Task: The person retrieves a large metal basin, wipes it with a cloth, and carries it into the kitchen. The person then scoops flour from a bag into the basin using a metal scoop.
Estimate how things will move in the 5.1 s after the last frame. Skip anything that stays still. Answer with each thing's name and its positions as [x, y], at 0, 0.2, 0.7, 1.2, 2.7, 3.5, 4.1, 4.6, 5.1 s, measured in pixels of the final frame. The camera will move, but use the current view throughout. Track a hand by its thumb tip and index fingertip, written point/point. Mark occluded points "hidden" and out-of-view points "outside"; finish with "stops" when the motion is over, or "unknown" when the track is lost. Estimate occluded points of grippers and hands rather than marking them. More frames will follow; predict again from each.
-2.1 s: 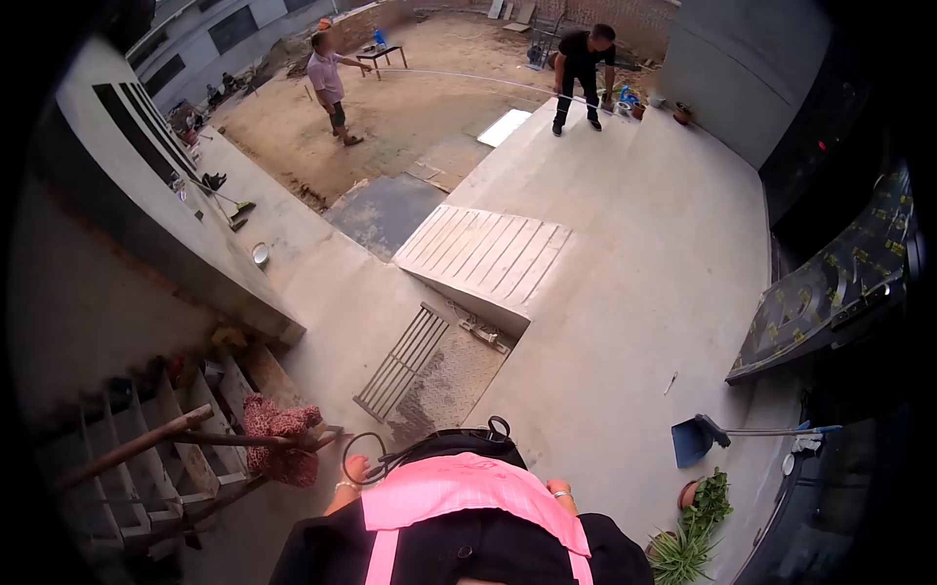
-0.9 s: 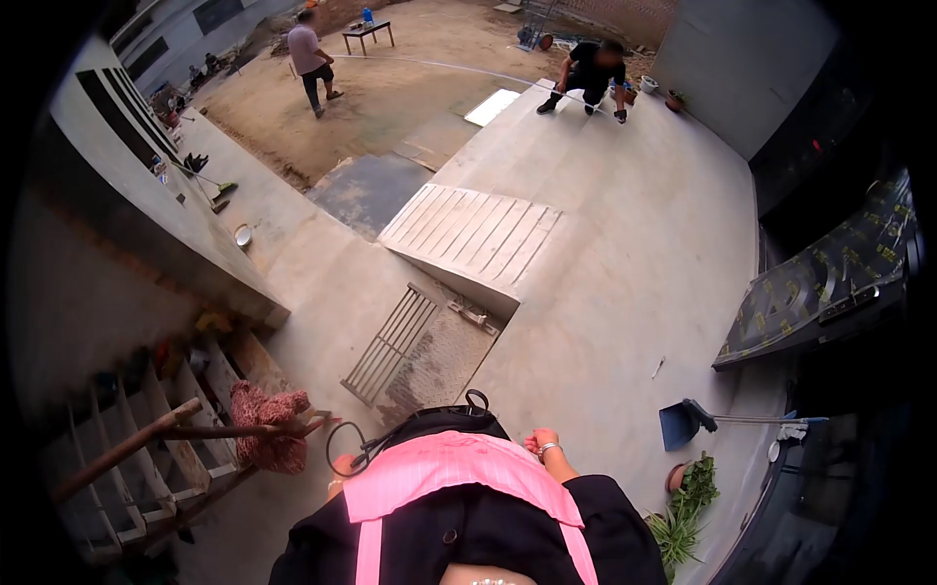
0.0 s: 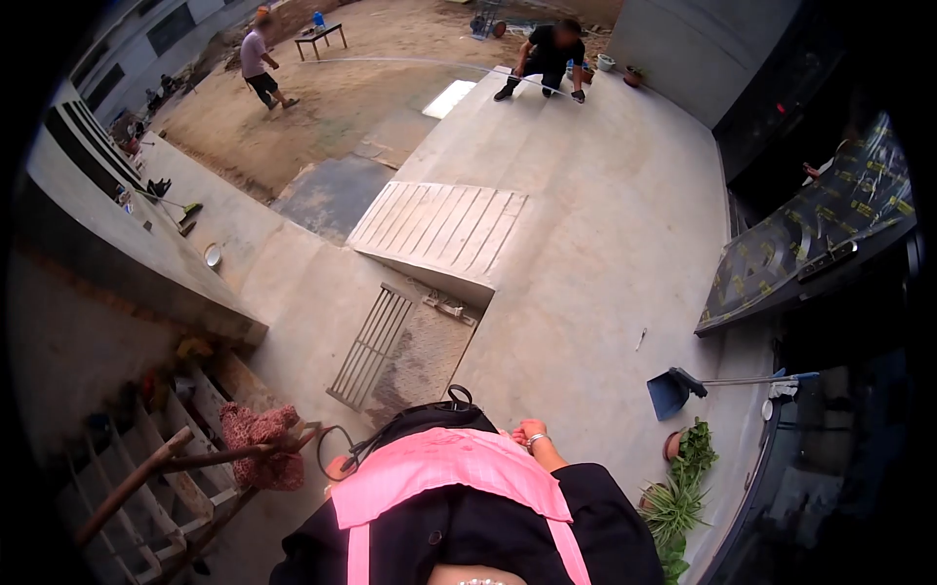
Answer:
left hand: [328, 440]/[335, 429] [323, 444]/[334, 427] [342, 440]/[343, 431] [350, 453]/[346, 449] [352, 461]/[352, 458] [353, 464]/[355, 461] [351, 469]/[354, 466] [343, 451]/[343, 449] [303, 402]/[305, 401]
right hand: [523, 422]/[520, 420] [523, 421]/[520, 420] [524, 422]/[521, 422] [522, 425]/[520, 420] [519, 419]/[517, 415] [518, 419]/[516, 413] [519, 410]/[516, 407] [488, 370]/[486, 365] [420, 302]/[419, 300]

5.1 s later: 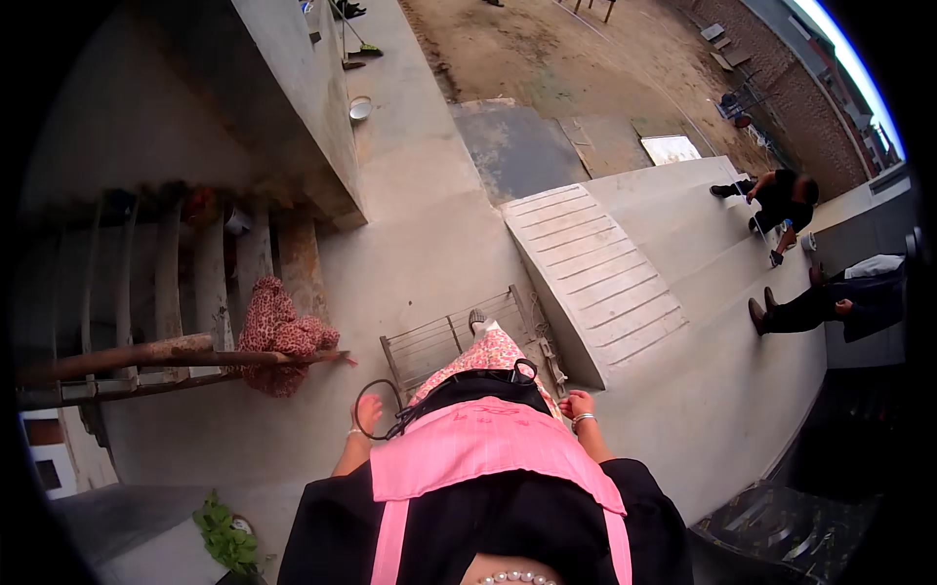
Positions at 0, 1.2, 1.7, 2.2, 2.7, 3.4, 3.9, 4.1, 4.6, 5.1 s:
left hand: [372, 397]/[374, 395] [383, 264]/[385, 265] [378, 198]/[380, 199] [372, 124]/[373, 125] [363, 67]/[365, 67] [368, 29]/[369, 31] [361, 9]/[363, 11] outside/[366, 1] outside outside
right hand: [570, 397]/[568, 391] [523, 266]/[521, 265] [498, 189]/[496, 190] [469, 97]/[468, 98] [464, 77]/[462, 79] [433, 7]/[433, 8] [426, 13]/[424, 13] [424, 9]/[421, 8] outside outside

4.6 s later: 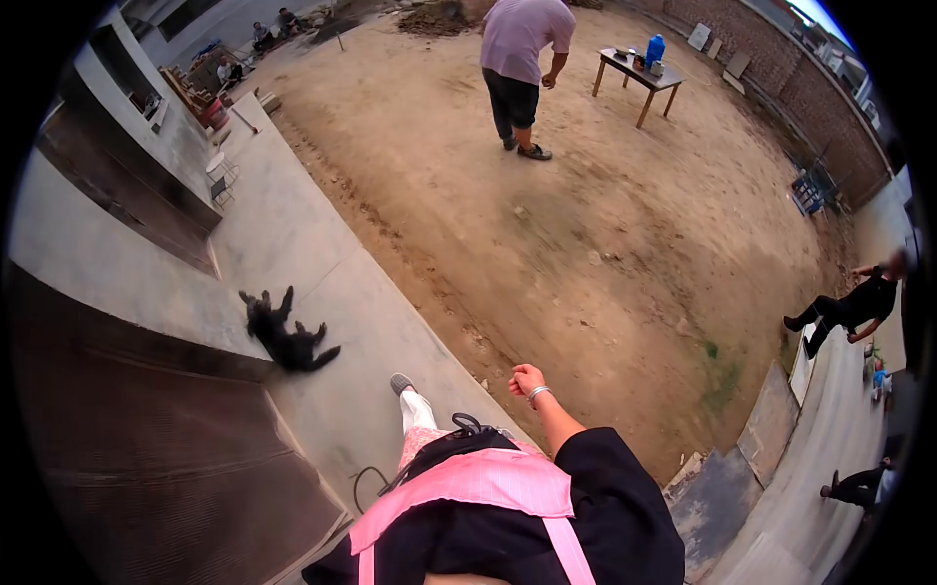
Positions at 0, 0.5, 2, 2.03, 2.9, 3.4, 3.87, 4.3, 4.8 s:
left hand: [377, 480]/[379, 476] [284, 386]/[286, 384] [230, 213]/[232, 215] [230, 210]/[232, 212] [222, 154]/[224, 156] [225, 133]/[227, 133] [224, 142]/[226, 145] [224, 134]/[226, 133] [220, 139]/[220, 139]
right hand: [518, 377]/[514, 372] [466, 337]/[462, 337] [332, 171]/[333, 172] [331, 171]/[332, 172] [302, 119]/[304, 120] [283, 132]/[285, 133] [289, 136]/[290, 138] [297, 156]/[296, 160] [293, 154]/[293, 155]

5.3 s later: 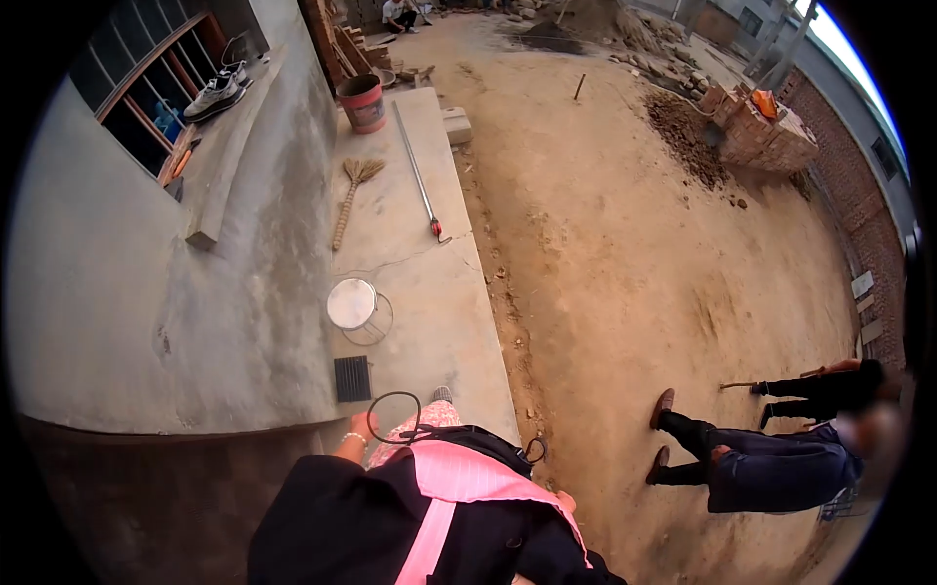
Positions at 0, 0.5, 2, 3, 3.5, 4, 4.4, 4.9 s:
left hand: [374, 413]/[377, 413] [344, 335]/[348, 337] [368, 92]/[369, 94] [412, 36]/[414, 36] stops
right hand: [551, 488]/[551, 484] [527, 401]/[525, 398] [468, 112]/[466, 114] [442, 88]/[441, 88] [439, 91]/[437, 91] [439, 88]/[437, 88] [440, 81]/[438, 81] [437, 71]/[435, 71]

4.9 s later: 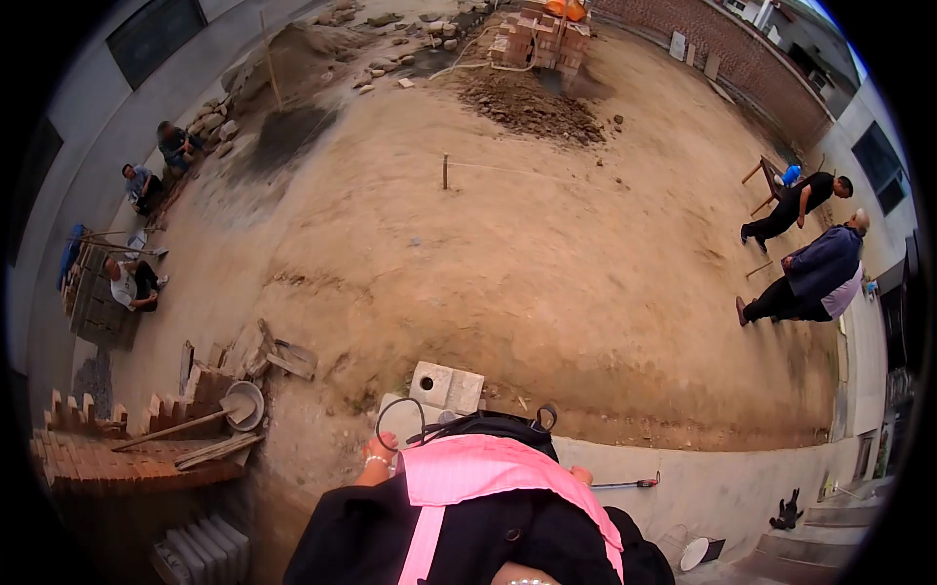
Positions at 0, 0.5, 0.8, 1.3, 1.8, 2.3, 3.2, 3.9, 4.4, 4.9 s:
left hand: [396, 442]/[394, 441] [398, 434]/[395, 434] [410, 428]/[409, 431] [471, 406]/[469, 411] [633, 413]/[630, 413] [717, 438]/[715, 442] [830, 461]/[829, 462] [854, 462]/[854, 461] [849, 479]/[847, 483] [836, 488]/[832, 490]
right hand: [576, 463]/[569, 465] [576, 477]/[571, 477] [575, 493]/[572, 493] [580, 526]/[576, 524] [597, 555]/[597, 554] [648, 575]/[642, 574] [753, 564]/[750, 563] [799, 534]/[796, 533] [822, 520]/[819, 519] [834, 509]/[832, 509]

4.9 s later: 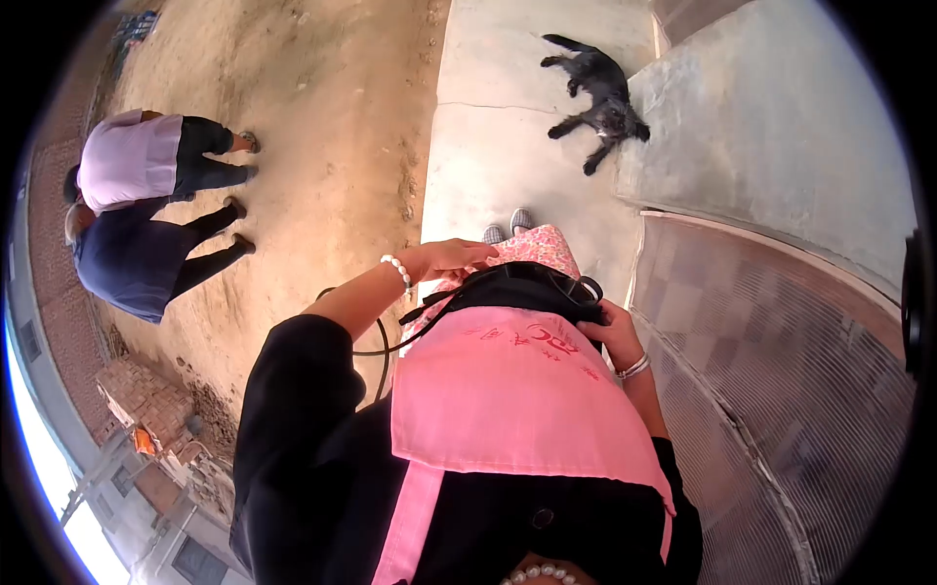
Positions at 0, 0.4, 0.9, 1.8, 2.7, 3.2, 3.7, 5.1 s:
left hand: [490, 259]/[497, 263] [460, 176]/[470, 176] [428, 101]/[441, 99] [510, 66]/[522, 69] [414, 153]/[420, 153] [451, 120]/[455, 118] [498, 125]/[492, 119] [482, 102]/[509, 81]
right hand: [580, 327]/[578, 303] [606, 192]/[594, 179] [588, 115]/[582, 113] [561, 56]/[557, 49] [532, 65]/[523, 75] [507, 99]/[494, 94] [518, 90]/[519, 97] [533, 59]/[521, 58]

